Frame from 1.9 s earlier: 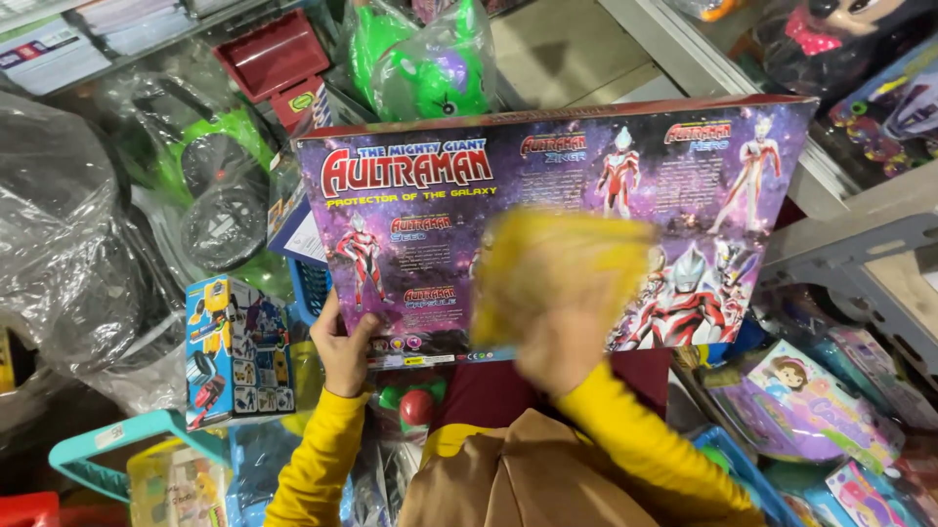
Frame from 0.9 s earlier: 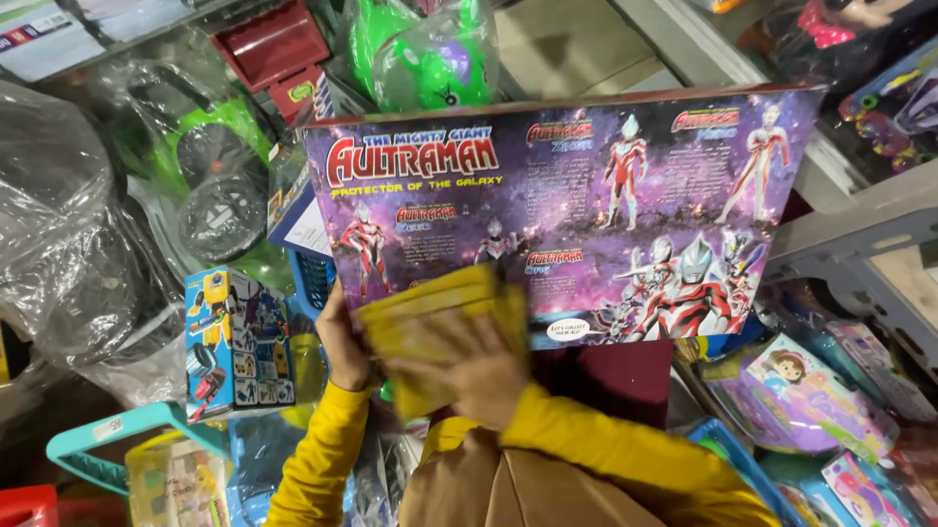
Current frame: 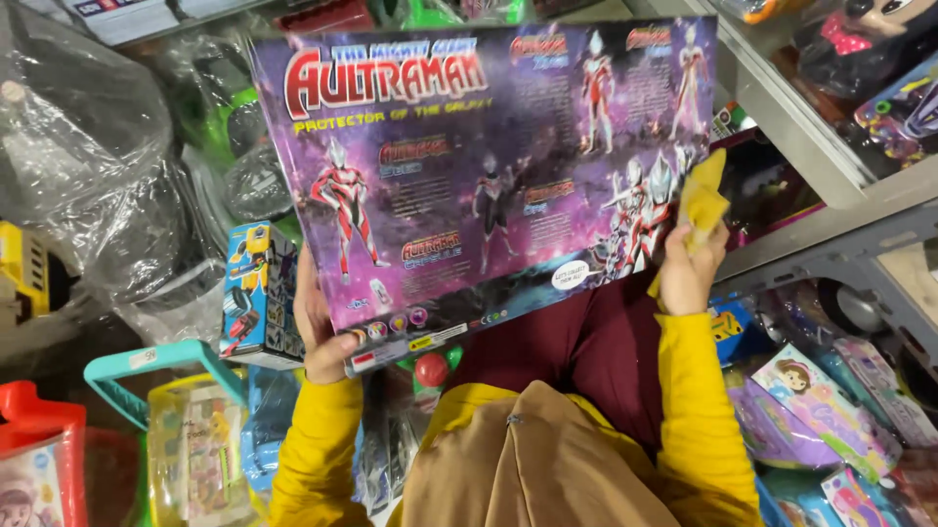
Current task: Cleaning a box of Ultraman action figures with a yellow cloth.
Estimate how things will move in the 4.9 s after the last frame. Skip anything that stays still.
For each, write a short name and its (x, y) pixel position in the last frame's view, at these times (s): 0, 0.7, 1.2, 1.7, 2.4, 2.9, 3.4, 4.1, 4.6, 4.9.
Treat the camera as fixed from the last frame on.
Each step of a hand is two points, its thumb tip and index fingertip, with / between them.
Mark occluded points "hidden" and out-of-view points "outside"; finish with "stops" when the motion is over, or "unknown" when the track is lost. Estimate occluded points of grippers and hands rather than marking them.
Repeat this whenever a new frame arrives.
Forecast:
purple Ultraman action figure box: (498, 183) (561, 264) (714, 315) (766, 302) (800, 265) (639, 282) (570, 265) (567, 261) stops
folded yellow cloth: (701, 205) (596, 339) (797, 507) (866, 514) (891, 410) (897, 384) (748, 271) (740, 187) (695, 207) (647, 230)
left hand: (351, 330)/(320, 224) (509, 492)/(454, 323) (585, 433)/(594, 338) (611, 301)/(627, 228) (562, 174)/(547, 111) (442, 258)/(424, 200) (415, 278)/(395, 231) (418, 280)/(399, 236) stops
right hand: (680, 224)/(699, 204) (516, 441)/(567, 348) (634, 490)/(792, 395) (686, 466)/outside (912, 458)/outside (847, 388)/(835, 389) (693, 309)/(714, 254) (668, 223)/(692, 160) (647, 256)/(661, 176) (618, 271)/(597, 211)

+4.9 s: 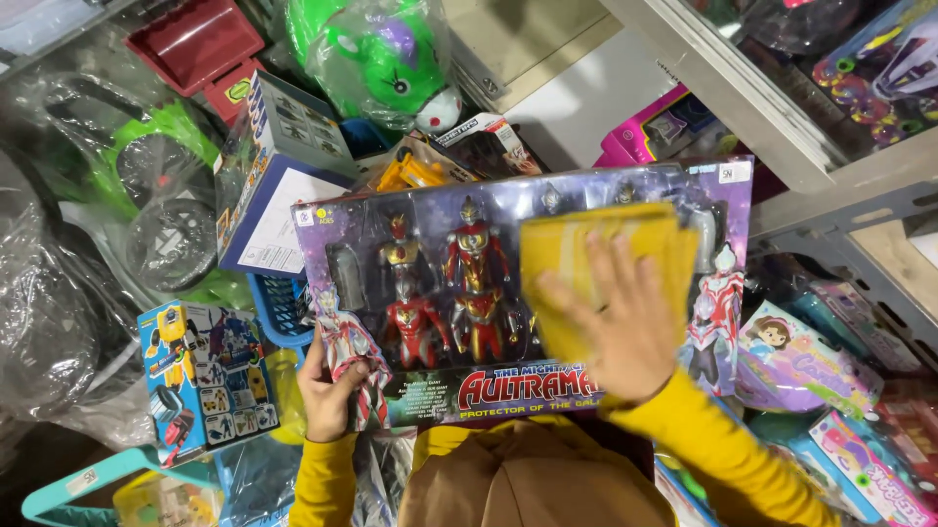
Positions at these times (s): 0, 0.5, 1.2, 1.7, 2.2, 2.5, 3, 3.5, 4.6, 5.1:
purple Ultraman action figure box: (525, 296) (514, 299) (520, 300) (528, 297) (524, 294) (523, 297) (533, 290) (526, 293) (535, 297) (544, 296)
folded yellow cloth: (605, 281) (705, 196) (718, 214) (628, 293) (677, 320) (635, 357) (724, 340) (693, 344) (734, 197) (502, 298)
left hand: (365, 362)/(333, 314) (355, 368)/(322, 321) (349, 370)/(313, 319) (355, 367)/(315, 316) (353, 366)/(313, 316) (353, 366)/(311, 316) (355, 371)/(313, 319) stops
right hand: (582, 327)/(547, 271) (633, 237)/(644, 164) (629, 264)/(632, 199) (583, 335)/(557, 284) (614, 372)/(588, 319) (608, 387)/(588, 335) (626, 368)/(641, 327) (619, 360)/(629, 320) (651, 239)/(673, 160) (489, 376)/(434, 323)

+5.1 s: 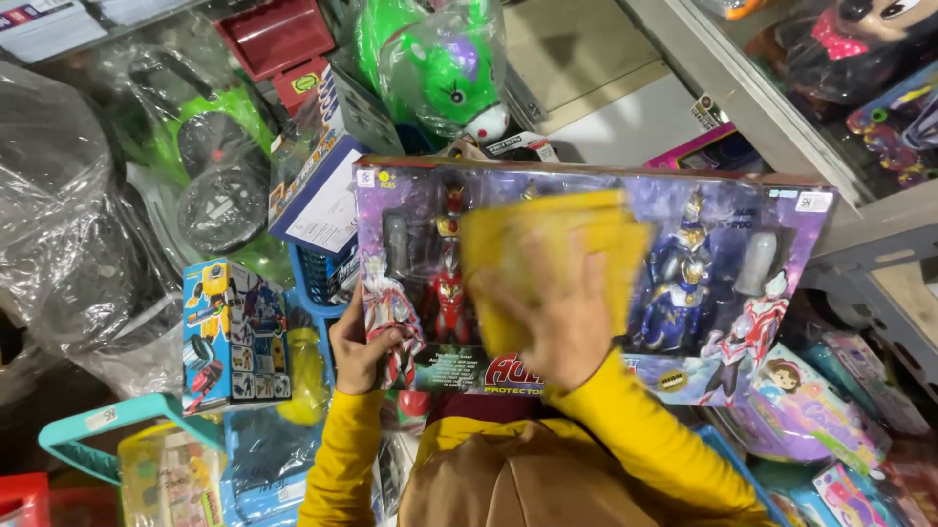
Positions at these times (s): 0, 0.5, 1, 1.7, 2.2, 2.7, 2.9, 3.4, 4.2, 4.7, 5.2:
folded yellow cloth: (553, 268) (572, 243) (494, 201) (436, 238) (444, 343) (448, 352) (461, 349) (520, 347) (618, 386) (766, 337) (659, 355)
left hand: (399, 331)/(370, 277) (393, 330)/(369, 280) (385, 336)/(371, 284) (380, 326)/(373, 286) (337, 342)/(368, 280) (306, 335)/(360, 275) (310, 334)/(362, 273) (388, 333)/(361, 275) (403, 335)/(370, 281) (412, 342)/(366, 286) (414, 337)/(374, 283)
right hand: (529, 340)/(488, 280) (540, 314)/(488, 267) (457, 265)/(423, 195) (422, 307)/(368, 253) (445, 402)/(383, 377) (428, 407)/(396, 355) (428, 432)/(388, 381) (498, 390)/(467, 341) (576, 428)/(556, 385) (666, 361)/(683, 320) (628, 367)/(649, 326)

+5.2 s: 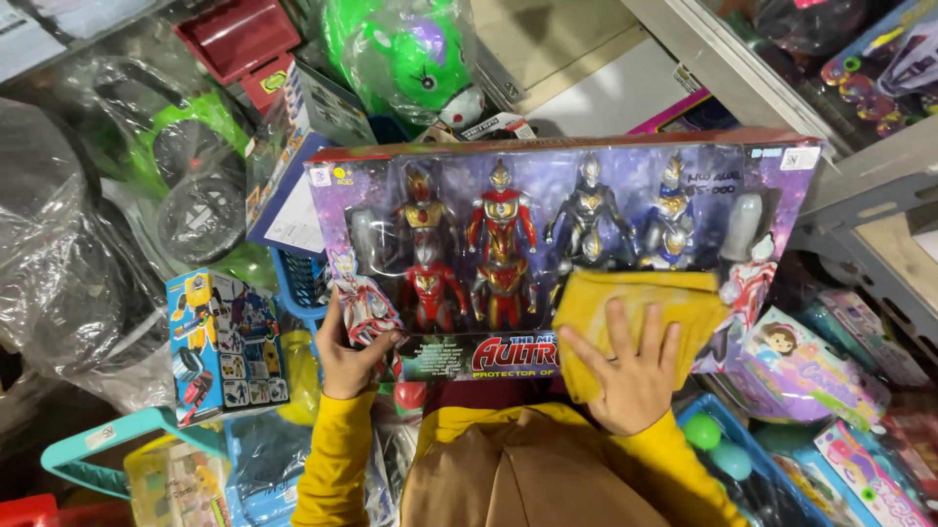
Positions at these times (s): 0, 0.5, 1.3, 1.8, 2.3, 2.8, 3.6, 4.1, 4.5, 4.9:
folded yellow cloth: (638, 329) (757, 218) (726, 185) (503, 282) (473, 215) (391, 194) (412, 354) (486, 330) (587, 331) (618, 355)
left hand: (394, 334)/(348, 283) (393, 337)/(347, 285) (393, 338)/(347, 282) (380, 343)/(348, 278) (369, 345)/(344, 282) (329, 358)/(349, 283) (281, 352)/(335, 282) (303, 342)/(340, 278) (392, 335)/(343, 279) (397, 334)/(348, 279)
right hand: (609, 344)/(624, 301) (658, 274)/(656, 213) (641, 231)/(654, 155) (512, 324)/(467, 263) (464, 285)/(403, 231) (369, 275)/(314, 230) (412, 399)/(359, 370) (453, 388)/(412, 343) (533, 378)/(516, 331) (592, 382)/(580, 335)

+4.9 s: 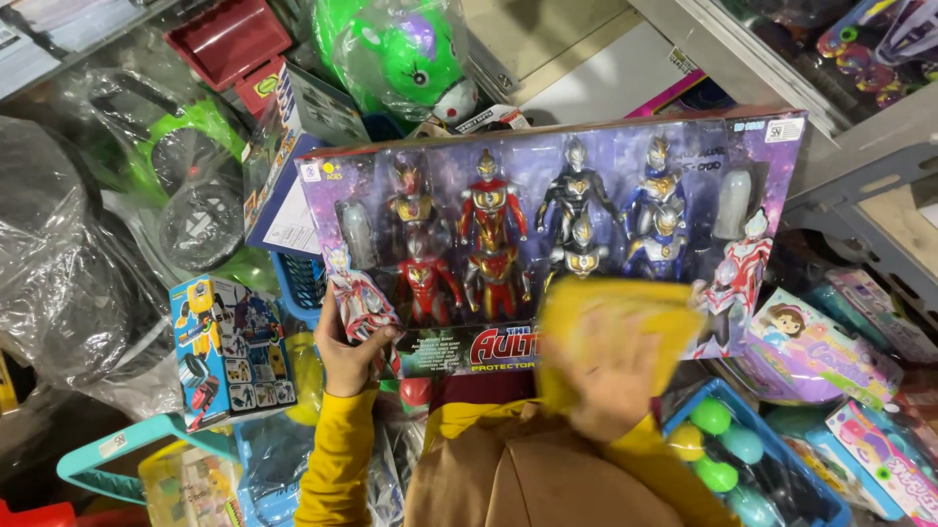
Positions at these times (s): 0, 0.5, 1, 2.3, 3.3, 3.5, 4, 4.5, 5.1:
folded yellow cloth: (616, 340) (658, 322) (756, 245) (619, 222) (389, 181) (362, 209) (433, 278) (424, 337) (570, 345)
left hand: (393, 328)/(342, 276) (393, 327)/(343, 275) (389, 328)/(338, 278) (390, 331)/(340, 278) (339, 327)/(339, 280) (312, 354)/(342, 277) (284, 351)/(330, 274) (293, 352)/(334, 274) (377, 325)/(335, 277)
right hand: (591, 368)/(577, 322) (606, 348)/(604, 313) (673, 289)/(688, 235) (601, 253)/(575, 196) (366, 266)/(313, 220) (374, 292)/(300, 267) (404, 360)/(356, 306) (428, 392)/(373, 357) (569, 365)/(535, 327)

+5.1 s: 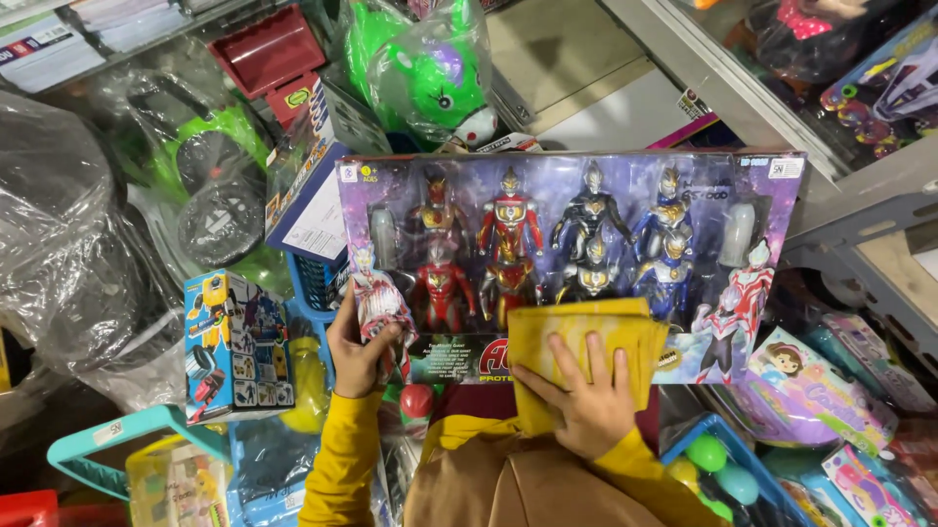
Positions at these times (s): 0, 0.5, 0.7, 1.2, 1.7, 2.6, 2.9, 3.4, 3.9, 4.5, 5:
folded yellow cloth: (583, 362) (710, 332) (723, 333) (722, 270) (672, 199) (430, 313) (464, 347) (738, 313) (655, 285) (609, 324) (761, 334)
left hand: (397, 326)/(360, 277) (402, 328)/(363, 276) (403, 326)/(364, 274) (402, 329)/(362, 278) (401, 329)/(363, 279) (314, 348)/(364, 283) (355, 323)/(361, 275) (407, 328)/(366, 276) stops
right hand: (581, 382)/(551, 341) (641, 352)/(661, 306) (659, 357)/(669, 310) (647, 315)/(638, 270) (598, 258)/(619, 187) (430, 375)/(371, 341) (470, 394)/(422, 363) (645, 336)/(671, 290) (591, 316)/(593, 263) (586, 351)/(558, 319) (663, 355)/(687, 314)

